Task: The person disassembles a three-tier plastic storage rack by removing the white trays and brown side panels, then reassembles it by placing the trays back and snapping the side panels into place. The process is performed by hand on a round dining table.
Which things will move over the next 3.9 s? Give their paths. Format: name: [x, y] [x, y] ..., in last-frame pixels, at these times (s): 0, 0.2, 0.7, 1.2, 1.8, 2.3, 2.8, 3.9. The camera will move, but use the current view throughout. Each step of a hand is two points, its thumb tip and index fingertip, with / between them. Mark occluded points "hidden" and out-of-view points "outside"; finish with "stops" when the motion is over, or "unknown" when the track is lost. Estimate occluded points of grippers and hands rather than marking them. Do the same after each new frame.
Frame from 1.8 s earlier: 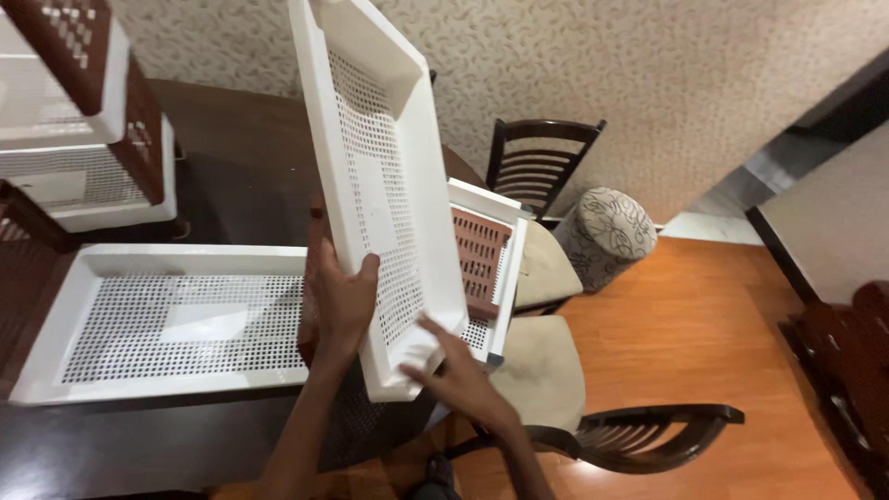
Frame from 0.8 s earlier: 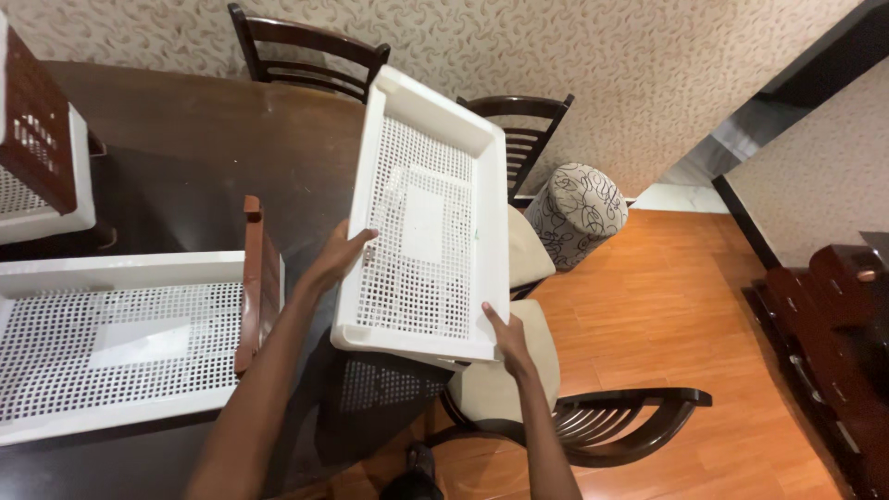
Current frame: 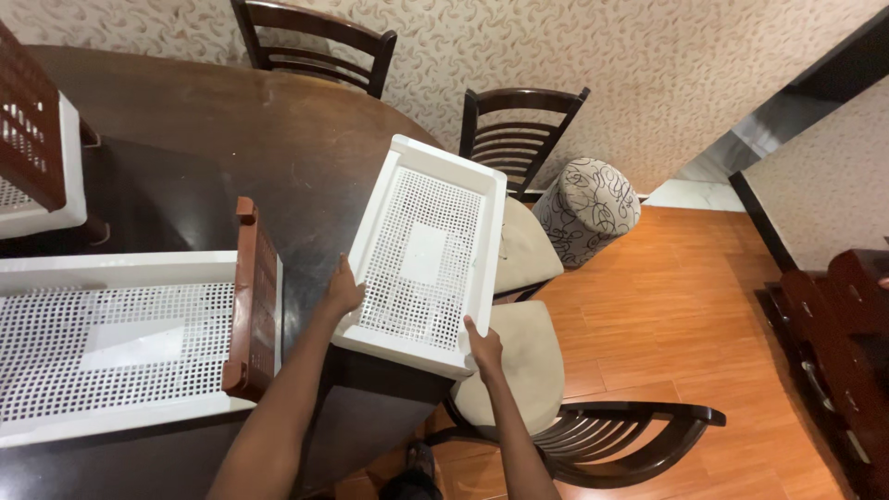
white perforated plastic tray: [424, 254] [424, 256] [424, 249] [395, 194] [392, 186] [384, 185] stops
white perforated plastic tray: [132, 344] [132, 344] [132, 344] [132, 344] [132, 344] [132, 344] [175, 355] [191, 371]
white perforated plastic tray: [406, 360] [406, 360] [399, 356] [352, 241] [330, 256] stops
brown slotted side panel: [251, 301] [251, 301] [251, 301] [251, 301] [251, 301] [251, 301] [300, 293] [309, 271]
left hand: [367, 282]/[341, 248] [365, 296]/[343, 267] [332, 328]/[344, 333] [405, 299]/[399, 292] [332, 408]/[344, 402] [244, 436]/[226, 396] [304, 398]/[304, 376] [335, 372]/[329, 361]
right hand: [466, 319]/[468, 329] [465, 318]/[467, 325] [489, 317]/[471, 331] [484, 227]/[479, 240] [457, 248]/[480, 261] [268, 430]/[314, 377] [332, 362]/[340, 348] [344, 338]/[360, 337]

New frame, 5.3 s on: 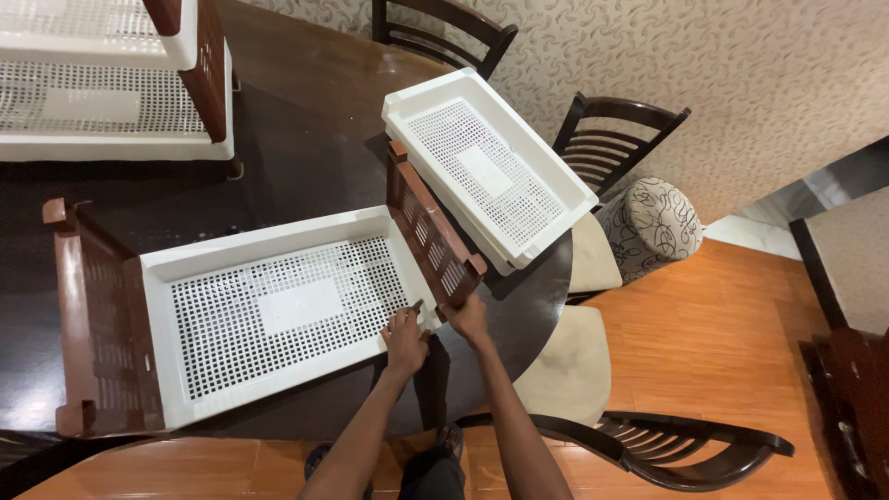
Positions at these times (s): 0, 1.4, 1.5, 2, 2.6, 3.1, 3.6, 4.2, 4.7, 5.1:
white perforated plastic tray: [297, 307] [308, 311] [309, 309] [306, 318] [311, 324] [308, 321] [305, 319] [306, 324] [305, 324] [310, 337]
brown slotted side panel: [432, 232] [447, 261] [445, 258] [444, 254] [453, 249] [461, 263] [465, 268] [481, 267] [474, 285] [475, 282]
left hand: [427, 332]/[417, 310] [458, 351]/[438, 318] [450, 347]/[443, 323] [402, 247]/[409, 225] [404, 254]/[402, 239] [399, 244]/[398, 221] [412, 244]/[397, 228] [407, 248]/[399, 241] [393, 244]/[401, 224] [400, 246]/[400, 233]
right hand: [442, 304]/[448, 301] [410, 188]/[409, 173] [417, 191]/[412, 177] [420, 193]/[411, 165] [391, 220]/[380, 196] [395, 224]/[412, 217] [418, 231]/[429, 232] [422, 237]/[431, 240] [417, 237]/[427, 242] [415, 235]/[423, 237]

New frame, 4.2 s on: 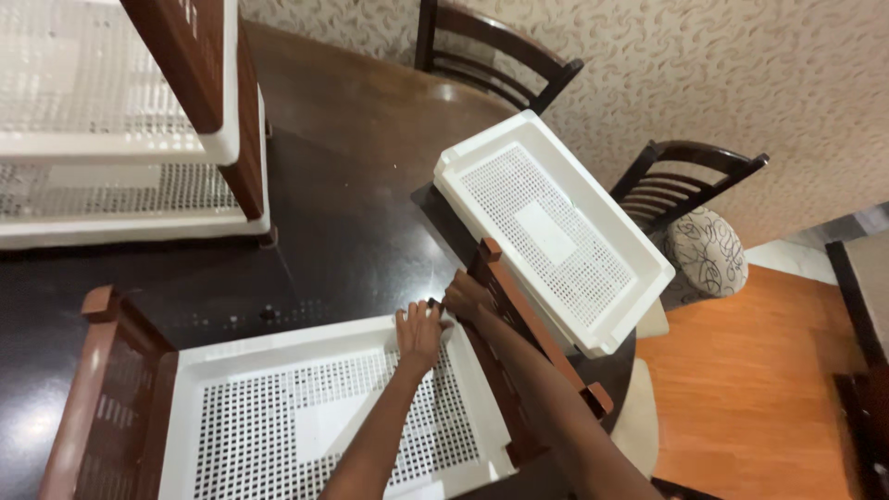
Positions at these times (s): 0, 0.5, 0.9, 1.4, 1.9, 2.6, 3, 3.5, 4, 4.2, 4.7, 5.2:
white perforated plastic tray: [336, 424] [335, 425] [341, 439] [341, 429] [334, 436] [334, 436] [334, 436] [352, 434] [318, 424] [319, 422] [340, 429] [362, 417]
brown slotted side panel: [528, 340] [524, 369] [525, 363] [551, 371] [500, 409] [563, 278] [599, 252] [561, 220] [543, 237] [546, 235] [558, 235] [558, 235]
left hand: [448, 325]/[439, 313] [433, 320]/[442, 296] [441, 323]/[441, 306] [441, 325]/[444, 305] [440, 343]/[456, 347] [536, 334]/[526, 310] [592, 303]/[576, 289] [472, 388]/[456, 369] [292, 481]/[256, 478] outside outside [264, 470]/[176, 478]
right hand: [459, 298]/[469, 303] [456, 305]/[469, 312] [454, 303]/[463, 305] [479, 292]/[491, 291] [509, 276]/[507, 261] [621, 384]/[588, 369] [626, 311]/[617, 303] [587, 256]/[580, 255] [566, 261]/[558, 265] [568, 264]/[578, 266] [450, 402]/[477, 390] [468, 454]/[494, 432]

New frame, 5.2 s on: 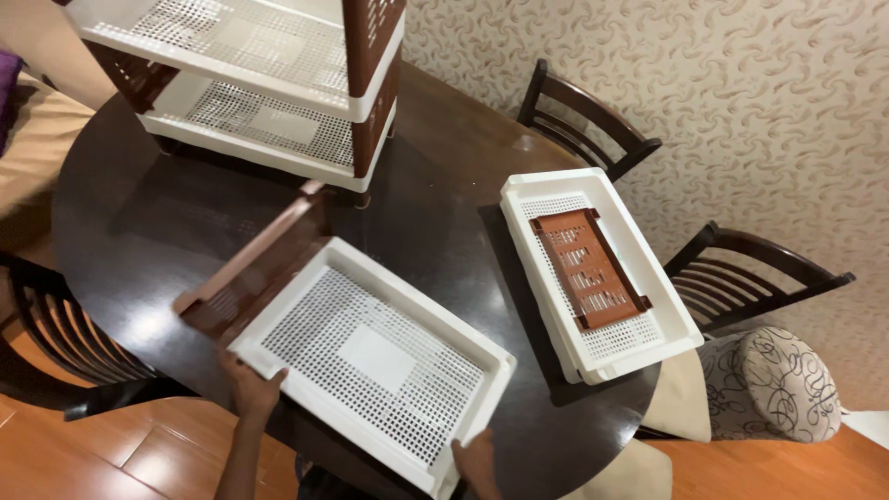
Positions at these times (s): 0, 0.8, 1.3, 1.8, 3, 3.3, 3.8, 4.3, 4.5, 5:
white perforated plastic tray: [375, 360] [413, 351] [406, 346] [406, 338] [407, 343] [411, 345] [409, 343] [415, 341] stops
brown slotted side panel: [260, 267] [328, 270] [335, 260] [336, 252] [346, 231] [350, 231] [349, 230] [357, 228] [359, 228] [360, 242]
left hand: [292, 365]/[235, 342] [307, 357]/[288, 339] [301, 346]/[300, 326] [303, 347]/[302, 345] [298, 306]/[300, 300] [301, 308]/[303, 301] [300, 303]/[302, 296] [305, 299]/[308, 298] [311, 305]/[311, 298] [308, 301]/[301, 292]
right hand: [450, 435]/[481, 429] [324, 384]/[336, 353] [277, 345]/[279, 346] [276, 342]/[283, 341] [283, 297]/[291, 297] [286, 297]/[294, 297] [288, 290]/[295, 290] [286, 289]/[294, 293] [290, 291]/[298, 294] [400, 238]/[413, 231]

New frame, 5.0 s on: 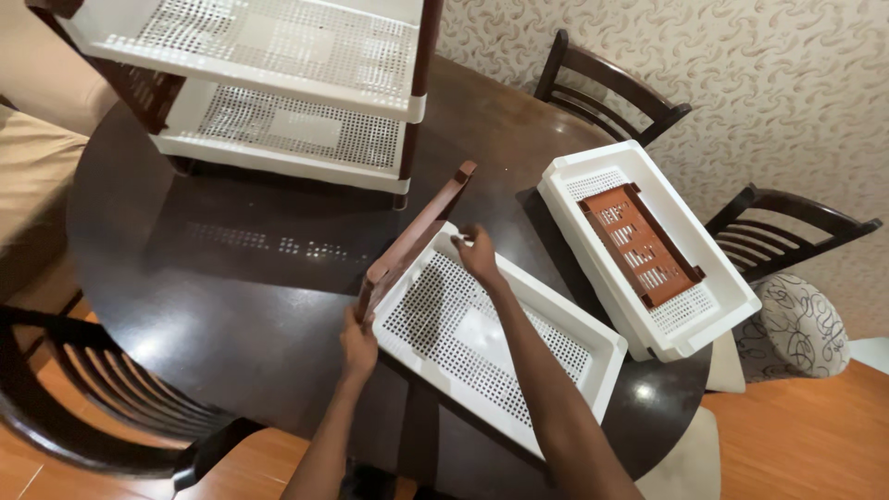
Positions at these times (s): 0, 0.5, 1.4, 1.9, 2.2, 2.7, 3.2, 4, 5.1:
white perforated plastic tray: [489, 336] [493, 333] [500, 345] [496, 354] [494, 347] stops
brown slotted side panel: [414, 246] [413, 234] [401, 253] [400, 249] [403, 240] [451, 188] [563, 199] [823, 286] [692, 240]
left hand: [370, 314]/[360, 305] [369, 310]/[356, 296] [462, 269]/[462, 242] [460, 262]/[459, 242] [457, 263]/[458, 240] [450, 263]/[456, 239] [473, 287]/[471, 275] [633, 284]/[621, 258] [429, 378]/[417, 371]
right hand: [451, 235]/[461, 226] [437, 216]/[434, 207] [429, 203]/[432, 221] [432, 178]/[426, 201] [435, 174]/[427, 202] [506, 161]/[481, 186] [593, 254]/[566, 252] [679, 373]/[709, 347] [644, 274]/[646, 284]

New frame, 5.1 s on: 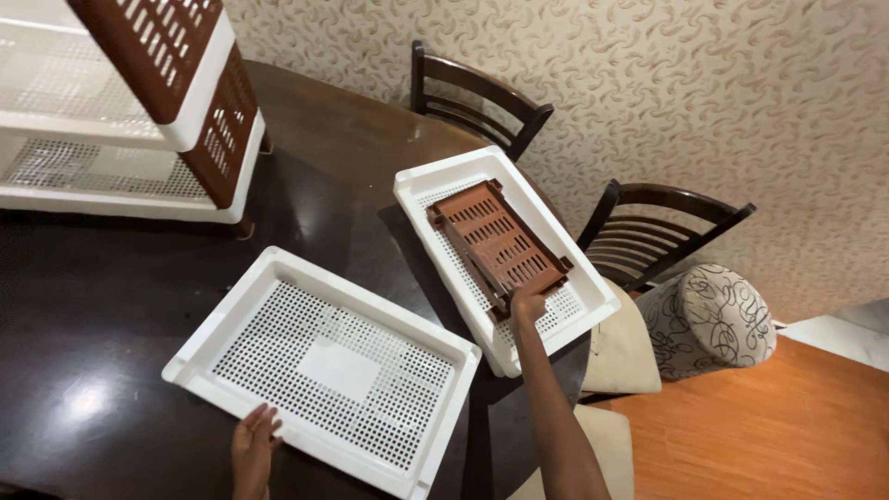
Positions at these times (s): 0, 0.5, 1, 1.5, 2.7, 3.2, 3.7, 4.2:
white perforated plastic tray: [336, 368] [343, 371] [325, 366] [253, 377] [519, 226] [496, 245] [499, 243] [501, 250]
brown slotted side panel: [500, 244] [450, 255] [450, 255] [450, 255] [450, 255] hidden hidden hidden
left hand: [266, 412]/[263, 403] [277, 385]/[239, 402] [255, 384]/[260, 379] [306, 283]/[328, 267] [451, 225]/[447, 210] [408, 326]/[410, 319] [370, 364]/[375, 358] [335, 409]/[342, 399]
right hand: [518, 280]/[526, 289] [438, 422]/[453, 430] [428, 485]/[461, 487] outside [590, 319]/[580, 323] [567, 317]/[559, 329] [564, 308]/[555, 326] [561, 335]/[547, 351]

